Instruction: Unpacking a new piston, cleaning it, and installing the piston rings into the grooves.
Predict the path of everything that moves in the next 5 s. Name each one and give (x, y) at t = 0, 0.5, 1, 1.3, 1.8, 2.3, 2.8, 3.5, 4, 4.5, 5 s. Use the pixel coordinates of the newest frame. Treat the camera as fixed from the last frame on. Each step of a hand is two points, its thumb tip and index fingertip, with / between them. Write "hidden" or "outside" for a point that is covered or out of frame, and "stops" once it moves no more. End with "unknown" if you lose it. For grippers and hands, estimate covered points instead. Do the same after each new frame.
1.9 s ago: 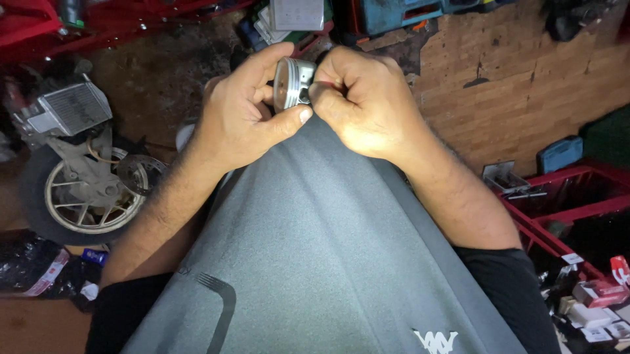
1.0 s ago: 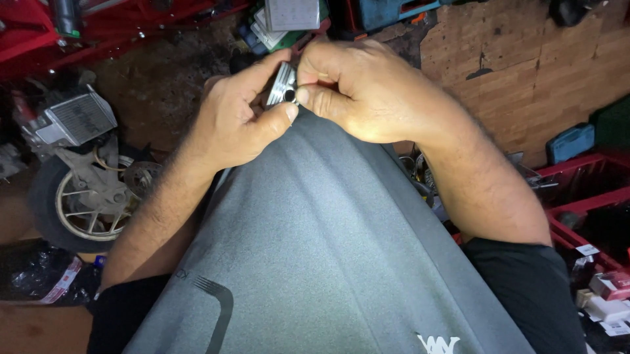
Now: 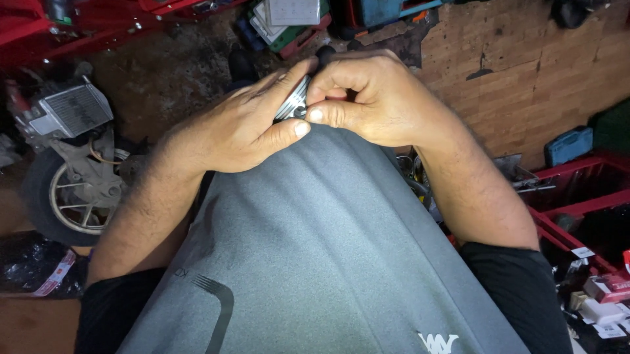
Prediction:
silver piston: (294, 100) (306, 102) (248, 93) (156, 102) (67, 106) (41, 61) (136, 62) (181, 39) (177, 36) (202, 33) (187, 27)
yellow and grey handled screwdriver: hidden hidden hidden hidden hidden outside (256, 28) (326, 84) (286, 119) (128, 176) (94, 159)
left hand: (304, 125)/(305, 60) (313, 130)/(324, 69) (256, 110)/(262, 52) (167, 119)/(154, 68) (74, 121)/(65, 79) (49, 80)/(39, 19) (141, 90)/(134, 23) (202, 74)/outside (199, 73)/outside (208, 66)/outside (192, 62)/outside
right hand: (305, 115)/(311, 107) (320, 118)/(325, 112) (274, 95)/(267, 80) outside outside outside (260, 24)/(258, 37) (347, 91)/(335, 84) (344, 227)/(327, 143) outside/(138, 298) outside/(171, 318)

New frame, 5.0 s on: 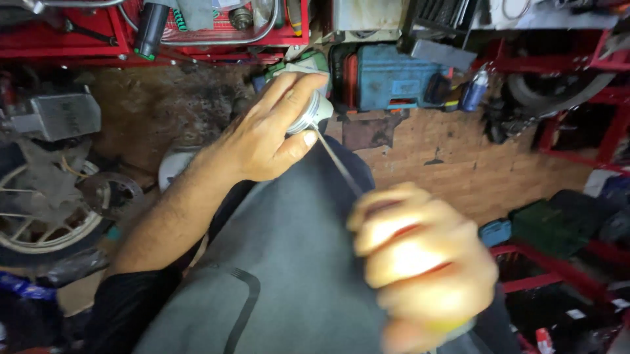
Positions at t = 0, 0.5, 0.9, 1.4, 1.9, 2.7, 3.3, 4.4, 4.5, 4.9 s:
silver piston: (313, 112) (324, 110) (328, 106) (332, 108) (331, 116) (326, 128) (328, 139) (348, 148) stops
yellow and grey handled screwdriver: (362, 202) (370, 207) (407, 200) (383, 206) (337, 212) (325, 215) (433, 179) (404, 181) (399, 180) (404, 177)
left hand: (306, 133)/(320, 79) (317, 132)/(336, 78) (319, 129)/(339, 71) (324, 131)/(347, 75) (316, 137)/(345, 85) (321, 153)/(342, 102) (326, 158)/(344, 115) (352, 169)/(347, 133) (353, 170)/(348, 132) (348, 167)/(346, 134)
right hand: (397, 339)/(389, 295) outside/(425, 315) (475, 342)/(458, 305) outside/(413, 311) (288, 353)/(330, 316) (281, 331)/(298, 314) (568, 253)/(525, 234) (482, 258)/(494, 243) (473, 251)/(478, 241) (466, 239)/(479, 228)

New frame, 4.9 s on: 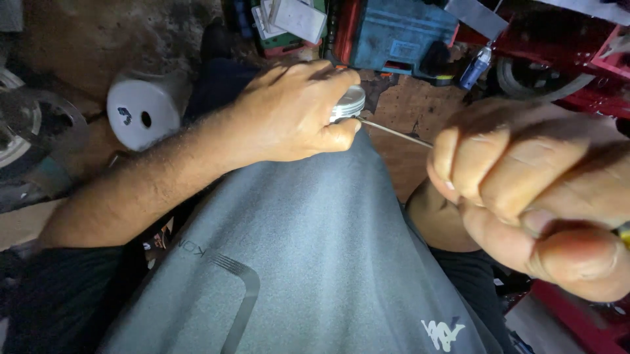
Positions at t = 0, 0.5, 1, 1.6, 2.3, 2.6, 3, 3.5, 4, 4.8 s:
silver piston: (348, 103) (362, 112) (415, 118) (154, 59) hidden hidden hidden outside outside outside
yellow and grey handled screwdriver: (439, 148) (478, 187) (473, 206) outside outside stops
left hand: (351, 127)/(353, 86) (332, 143)/(351, 74) (349, 120)/(359, 75) (247, 72)/(206, 14) outside outside outside outside (445, 77)/(459, 54) outside
right hand: (574, 249)/(534, 223) (607, 257)/(550, 249) (623, 346)/(556, 293) (267, 0)/outside outside outside outside (402, 27)/(386, 7) (474, 69)/(435, 47) (358, 88)/(358, 94)

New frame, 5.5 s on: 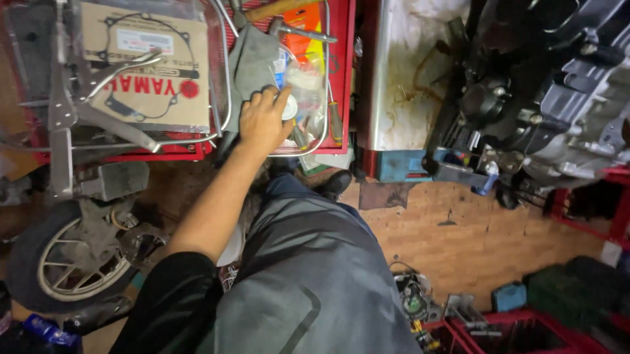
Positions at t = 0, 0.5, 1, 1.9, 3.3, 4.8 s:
silver piston: (286, 107) (293, 119) stops
grey cloth rag: (252, 67) (256, 80) (249, 179) (279, 166) (281, 228) (340, 174)
left hand: (290, 122)/(289, 88) (257, 107)/(251, 96) (219, 147)/(222, 143) (264, 148)/(280, 145) (290, 209)/(279, 195) (323, 175)/(315, 168)
right hand: (390, 248)/(385, 248) (376, 207)/(377, 203) (279, 175)/(274, 138) (257, 255)/(279, 165) (391, 281)/(307, 173) (341, 228)/(347, 193)

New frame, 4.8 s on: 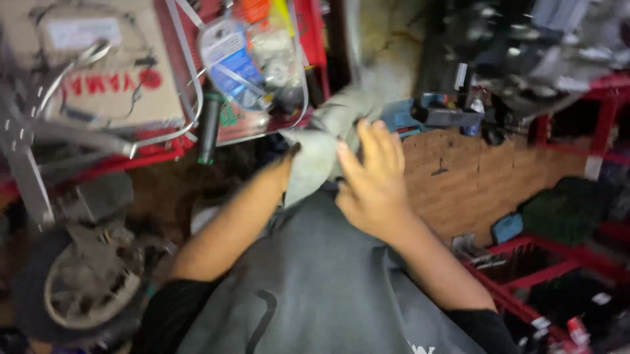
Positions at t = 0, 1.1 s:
left hand: (313, 140)/(303, 135) (300, 167)/(291, 154)
right hand: (342, 186)/(341, 148) (310, 206)/(346, 113)

